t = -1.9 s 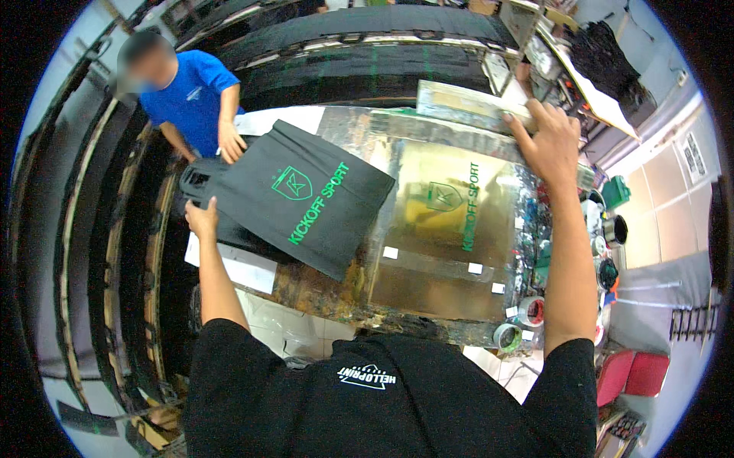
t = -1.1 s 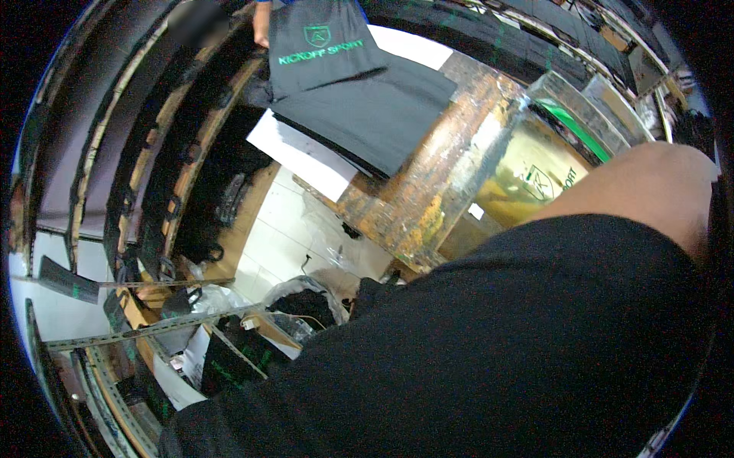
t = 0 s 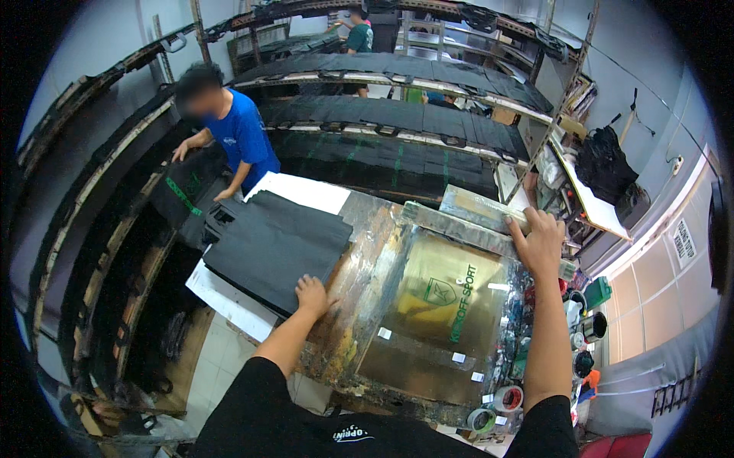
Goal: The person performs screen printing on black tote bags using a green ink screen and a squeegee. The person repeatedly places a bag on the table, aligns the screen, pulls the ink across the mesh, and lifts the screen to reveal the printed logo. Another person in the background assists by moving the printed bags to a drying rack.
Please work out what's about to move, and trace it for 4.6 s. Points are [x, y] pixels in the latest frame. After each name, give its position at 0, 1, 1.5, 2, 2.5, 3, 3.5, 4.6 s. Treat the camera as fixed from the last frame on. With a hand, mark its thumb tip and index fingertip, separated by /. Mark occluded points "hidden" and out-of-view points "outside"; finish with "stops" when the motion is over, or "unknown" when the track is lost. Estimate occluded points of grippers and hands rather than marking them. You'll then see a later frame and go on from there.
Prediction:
black tote bag: [279, 248] [371, 274] [423, 286] [445, 299] [441, 299] [435, 297] stops
wooden squeegee: [484, 211] [485, 203] [487, 209] [487, 207] [488, 208] [458, 284] [438, 321] [452, 241]
screen printing frame with green ink: [470, 232] [465, 225] [473, 234] [475, 233] [475, 230] [459, 273] [444, 295] [439, 302]
left hand: [332, 294]/[316, 282] [429, 301]/[421, 299] [429, 341]/[434, 327] [452, 362]/[456, 339] [445, 379]/[450, 346] [353, 277]/[381, 282] [358, 316]/[372, 330] [356, 320]/[365, 346]
right hand: [509, 221]/[526, 220] [506, 214]/[525, 212] [504, 212]/[523, 208] [502, 210]/[522, 206] [507, 217]/[525, 210] [478, 300]/[494, 281] [463, 341]/[470, 319] [476, 255]/[477, 234]

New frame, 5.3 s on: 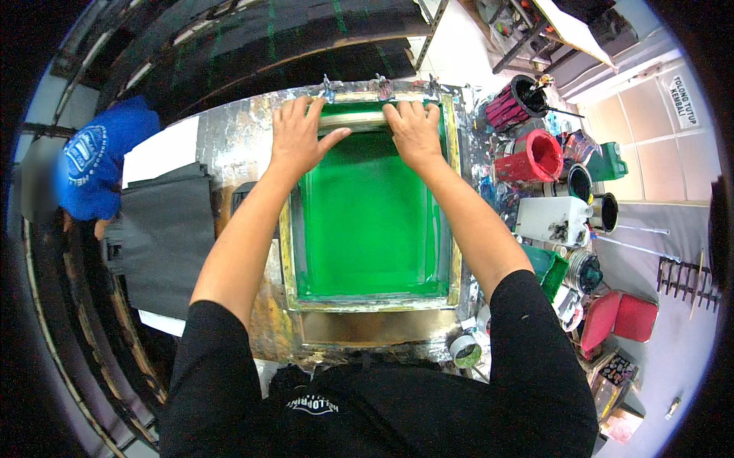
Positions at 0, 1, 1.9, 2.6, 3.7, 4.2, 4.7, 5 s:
black tote bag: [361, 206] [361, 206] [361, 206] [361, 206] [209, 299] hidden hidden hidden
wooden squeegee: [358, 120] [365, 268] [368, 295] [318, 184] [302, 140] [344, 101] [375, 95] [377, 88]
screen printing frame with green ink: [370, 204] [370, 204] [370, 206] [364, 181] [352, 150] [353, 116] [361, 110] [365, 109]
left hand: [345, 130]/[320, 105] [354, 275]/[327, 268] [310, 303]/[283, 275] [297, 258]/[261, 241] [151, 251]/[146, 243] [275, 312]/[272, 307] [236, 257]/[208, 258] [244, 261]/[213, 256]
right hand: [397, 124]/[390, 111] [402, 266]/[395, 256] [397, 307]/[396, 290] [376, 198]/[457, 162] [376, 149]/[466, 126] [446, 122]/[486, 89] [455, 96]/[498, 93] [453, 99]/[493, 81]

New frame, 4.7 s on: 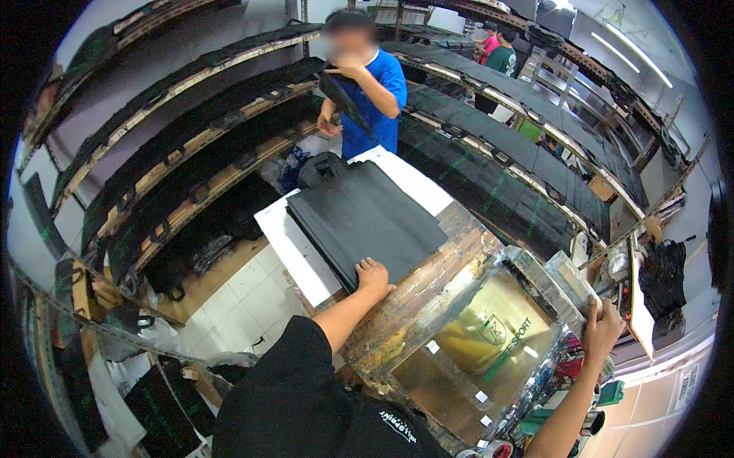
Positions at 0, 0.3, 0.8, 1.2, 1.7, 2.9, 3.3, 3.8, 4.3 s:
black tote bag: [367, 223] [367, 224] [364, 222] [384, 224] [453, 299] [487, 326] [487, 340] [490, 332] [490, 332]
wooden squeegee: [573, 286] [574, 285] [569, 283] [572, 283] [571, 280] [576, 274] [580, 276] [575, 279] [491, 345]
screen printing frame with green ink: [545, 289] [546, 290] [540, 287] [543, 289] [544, 294] [551, 293] [551, 294] [548, 301] [502, 328]
left hand: [392, 287]/[374, 265] [390, 294]/[376, 268] [387, 274]/[380, 265] [409, 273]/[410, 272] [493, 353]/[493, 346] [454, 394]/[473, 361] [451, 407]/[473, 374] [494, 371]/[498, 344] [422, 318]/[426, 333]
right hand: [595, 300]/[602, 308] [593, 301]/[602, 304] [590, 303]/[599, 303] [595, 302]/[602, 305] [593, 297]/[603, 300] [592, 286]/[601, 296] [594, 284]/[603, 291] [590, 296]/[598, 308] [498, 376]/[516, 362]

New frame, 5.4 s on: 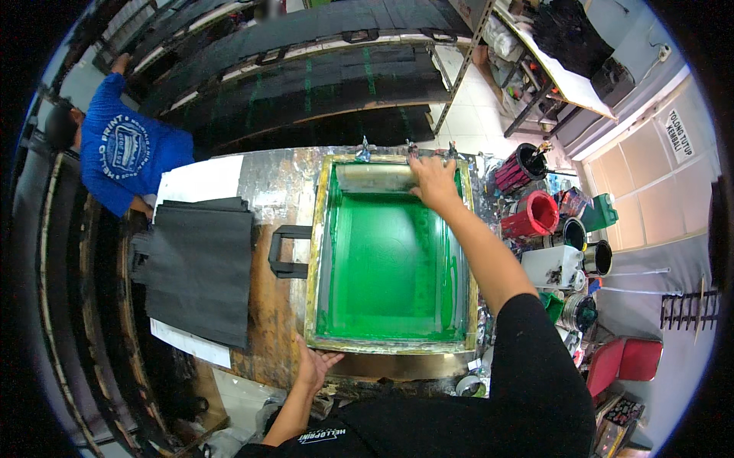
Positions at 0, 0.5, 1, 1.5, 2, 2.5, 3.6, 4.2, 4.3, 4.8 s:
black tote bag: [378, 258] [378, 258] [378, 258] [378, 258] [378, 258] [378, 258] [378, 258] [389, 262] [363, 269] [221, 266]
wooden squeegee: [378, 176] [382, 177] [382, 181] [383, 219] [385, 323] [386, 328] [382, 207] [380, 177] [376, 172] [370, 186]
screen printing frame with green ink: [392, 252] [392, 252] [392, 252] [392, 252] [392, 252] [393, 257] [396, 224] [394, 203] [393, 198] [376, 202]
left hand: [294, 334]/[319, 330] [326, 290]/[313, 295] [371, 190]/[353, 175] [370, 225]/[349, 216] [371, 328]/[352, 320] [338, 341]/[309, 310] [325, 296]/[291, 278] [315, 281]/[302, 264] [284, 269]/[272, 248] [147, 285]/[130, 288]
right hand: [413, 194]/[412, 167] [421, 191]/[420, 167] [415, 188]/[410, 174] [417, 219]/[411, 210] [420, 322]/[416, 315] [413, 340]/[408, 327] [425, 220]/[474, 198] [433, 183]/[482, 165] [430, 176]/[478, 162] [425, 198]/[469, 186]

